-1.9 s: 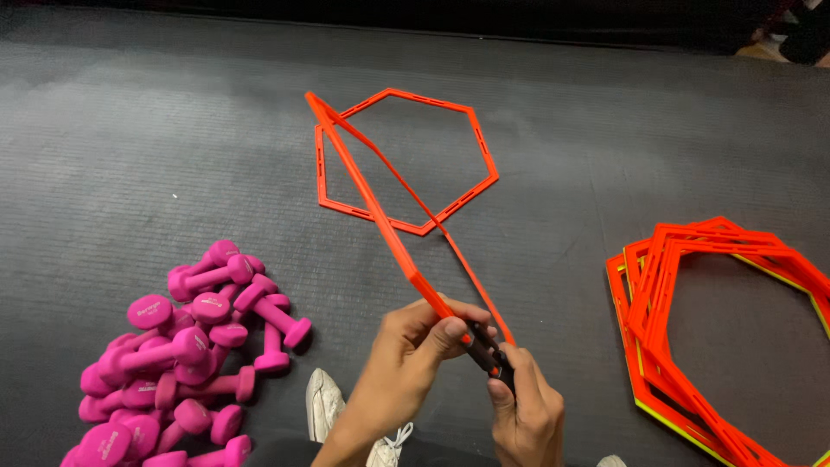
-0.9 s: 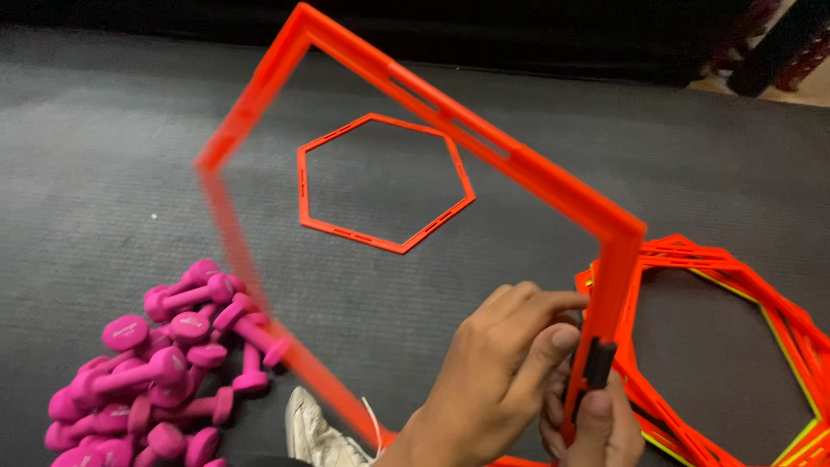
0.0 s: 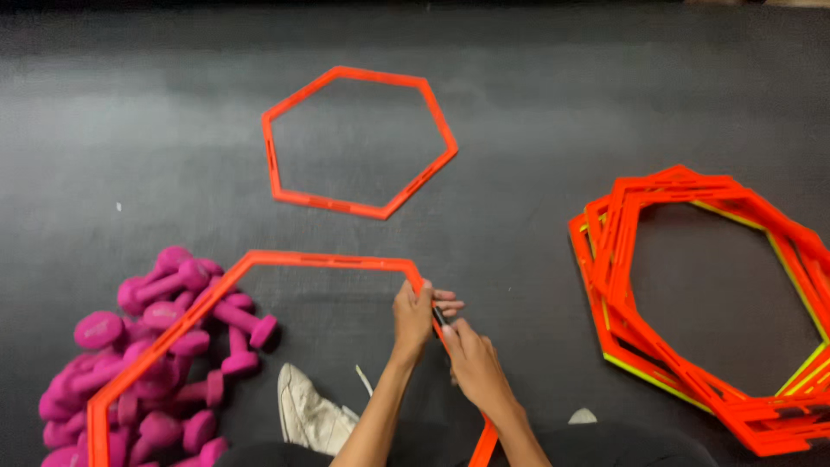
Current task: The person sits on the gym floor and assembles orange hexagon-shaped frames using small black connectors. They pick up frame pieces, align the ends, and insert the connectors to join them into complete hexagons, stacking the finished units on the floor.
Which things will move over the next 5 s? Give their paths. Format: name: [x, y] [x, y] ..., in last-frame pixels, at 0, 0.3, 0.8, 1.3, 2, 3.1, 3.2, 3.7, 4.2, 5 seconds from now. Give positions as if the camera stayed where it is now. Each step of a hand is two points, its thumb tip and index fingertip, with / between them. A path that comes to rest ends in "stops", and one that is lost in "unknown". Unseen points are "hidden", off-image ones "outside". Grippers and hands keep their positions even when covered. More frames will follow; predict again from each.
orange hexagon frame: [292, 409] [265, 415] [241, 407] [245, 376] [243, 441] [238, 446] [238, 450] [236, 462] outside [238, 440]
small black connector: [444, 324] [441, 325] [434, 322] [442, 321] [427, 326] [411, 326] [410, 328] [404, 333] [411, 351] [429, 327]
left hand: [429, 282]/[434, 290] [429, 280]/[431, 284] [430, 286]/[429, 290] [437, 285]/[440, 292] [408, 286]/[415, 292] [367, 286]/[395, 298] [365, 286]/[393, 300] [359, 292]/[388, 307] [355, 302]/[383, 313] [382, 287]/[410, 288]
right hand: [448, 330]/[442, 338] [437, 323]/[434, 327] [436, 316]/[427, 329] [445, 315]/[432, 329] [429, 358]/[442, 343] [416, 359]/[428, 342] [416, 360]/[427, 344] [415, 362]/[424, 359] [413, 374]/[433, 366] [423, 355]/[441, 354]

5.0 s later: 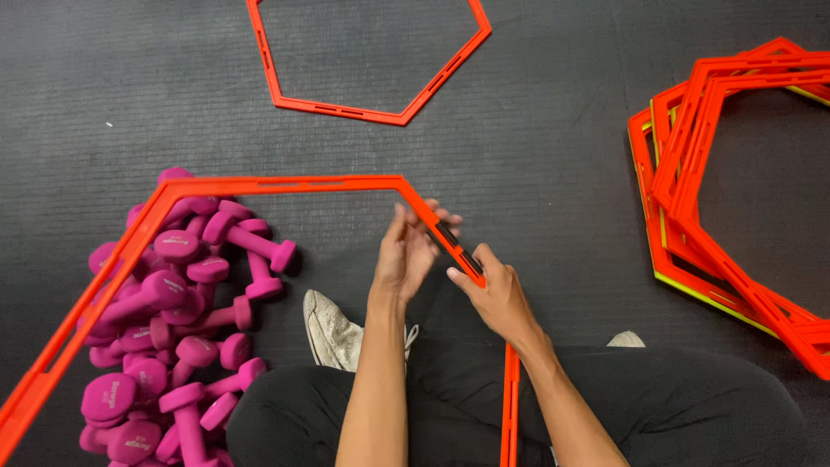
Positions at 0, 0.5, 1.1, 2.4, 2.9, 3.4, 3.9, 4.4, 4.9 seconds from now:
orange hexagon frame: [266, 363] [252, 364] [242, 340] [265, 340] [256, 326] [262, 334] [255, 342] [234, 290] [324, 57]
small black connector: [456, 246] [457, 255] [448, 256] [462, 241] [460, 240] [451, 241] [447, 242] [489, 235] [690, 223]
left hand: [403, 205]/[435, 205] [430, 239]/[445, 225] [429, 237]/[446, 222] [448, 230]/[469, 222] [444, 223]/[467, 219] [427, 226]/[452, 213] [425, 229]/[447, 218] [485, 205]/[509, 204] [695, 243]/[710, 172]
right hand: [451, 277]/[470, 274] [459, 272]/[475, 295] [455, 269]/[461, 304] [464, 235]/[452, 271] [449, 255]/[463, 259] [453, 254]/[456, 261] [446, 256]/[454, 267] [483, 240]/[470, 255] [623, 244]/[610, 220]

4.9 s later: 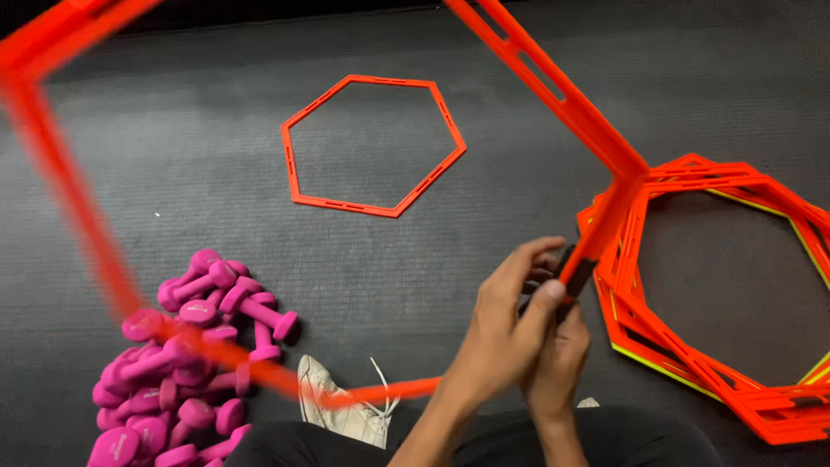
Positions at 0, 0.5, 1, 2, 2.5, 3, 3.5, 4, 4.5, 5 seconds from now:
orange hexagon frame: [331, 175] [387, 227] [352, 263] [440, 253] [443, 258] [440, 260] [437, 255] [430, 261] stops
small black connector: [571, 279] [479, 312] [466, 318] [521, 309] [525, 314] [524, 314] [536, 315] [530, 313] [531, 320] [528, 331]
left hand: [553, 286]/[561, 243] [392, 306]/[408, 317] [421, 356]/[418, 357] [491, 349]/[484, 337] [502, 344]/[498, 351] [500, 339]/[500, 364] [506, 337]/[499, 371] [502, 335]/[501, 368] [499, 340]/[505, 369] [503, 345]/[494, 374]
right hand: [539, 299]/[535, 282] [486, 310]/[494, 298] [482, 306]/[480, 302] [505, 306]/[520, 299] [553, 292]/[511, 290] [553, 291]/[514, 283] [523, 318]/[512, 321] [512, 332]/[502, 342] [511, 336]/[512, 326] [551, 297]/[521, 298]

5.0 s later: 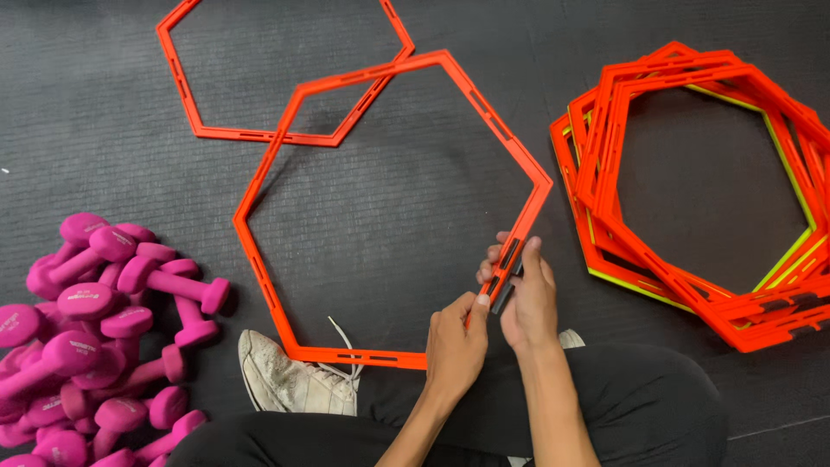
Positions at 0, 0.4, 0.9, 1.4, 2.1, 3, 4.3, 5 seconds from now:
orange hexagon frame: [389, 210] [393, 218] [391, 214] [381, 221] [375, 214] [380, 210] [366, 217] [344, 208]
small black connector: [508, 276] [510, 283] [503, 286] [500, 280] hidden [509, 266] [478, 291] [475, 267]
left hand: [481, 297]/[473, 331] [487, 298]/[482, 329] [486, 290]/[500, 297] [482, 294]/[496, 308] [474, 292]/[488, 320] [484, 295]/[497, 303] [463, 287]/[477, 293] [440, 290]/[449, 285]
right hand: [535, 236]/[498, 238] [533, 240]/[507, 245] [533, 244]/[496, 248] [518, 247]/[492, 255] [514, 246]/[492, 261] [542, 221]/[497, 242] [508, 244]/[473, 259] [457, 280]/[451, 287]

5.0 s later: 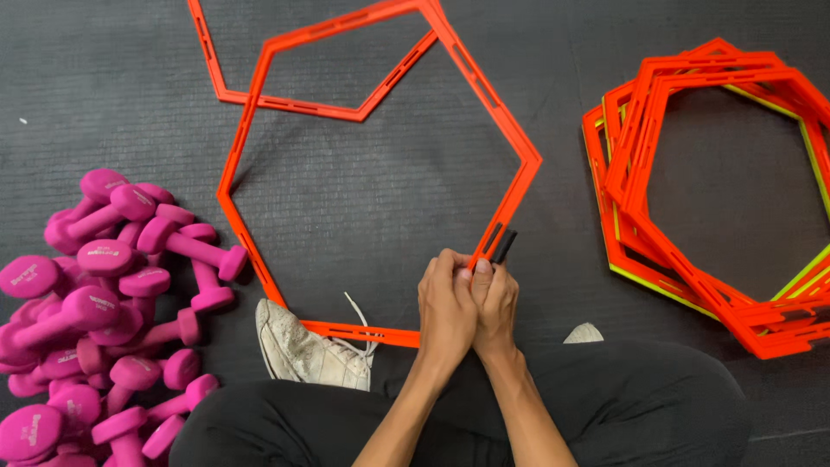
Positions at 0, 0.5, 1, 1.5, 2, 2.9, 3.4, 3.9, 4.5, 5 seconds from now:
orange hexagon frame: [373, 179] [382, 178] [394, 178] [399, 179] [389, 183] [382, 187] [384, 186] [382, 181] [385, 191] [387, 193]
left hand: [466, 268]/[475, 264] [473, 268]/[475, 270] [494, 268]/[488, 283] [499, 268]/[489, 282] [494, 263]/[502, 260] [480, 260]/[494, 268] [496, 289]/[478, 285] [495, 282]/[471, 296] [492, 281]/[475, 295] [486, 285]/[474, 291]
right hand: [481, 261]/[473, 268] [546, 223]/[492, 225] [555, 204]/[496, 238] [552, 214]/[496, 244] [532, 219]/[496, 243] [506, 228]/[513, 246] [516, 216]/[492, 245] [512, 212]/[487, 243] [525, 216]/[493, 241] [517, 218]/[494, 250]

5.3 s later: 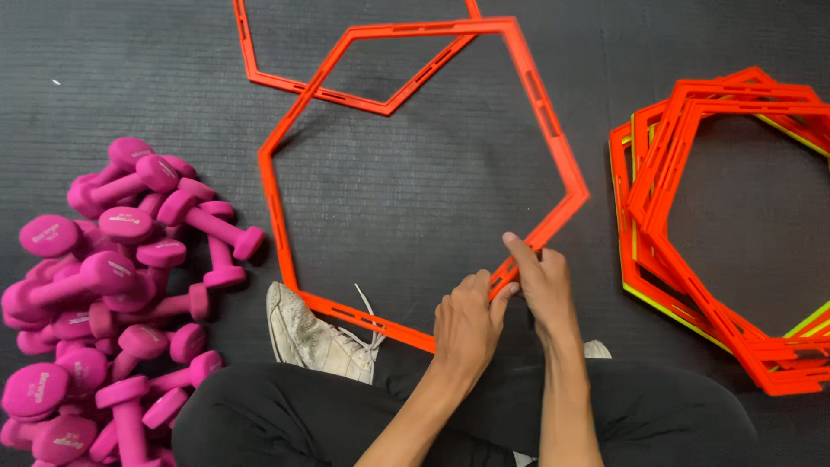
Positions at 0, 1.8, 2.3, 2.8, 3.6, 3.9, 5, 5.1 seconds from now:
orange hexagon frame: [420, 182] [317, 13] outside [371, 51] [468, 192] [436, 128] [387, 141] [384, 132]
orange hexagon frame: [353, 19] [353, 19] [353, 19] [370, 56] [389, 144] stops
small black connector: hidden [455, 285] hidden hidden hidden hidden [545, 161] [534, 160]
left hand: [510, 289]/[490, 299] [327, 79]/[345, 98] [390, 91]/[360, 86] [413, 153]/[395, 151] [336, 183]/[332, 176] [301, 165]/[283, 161] [263, 187]/[247, 190] [283, 203]/[251, 196]
right hand: [506, 237]/[514, 278] [448, 253]/[458, 272] unknown

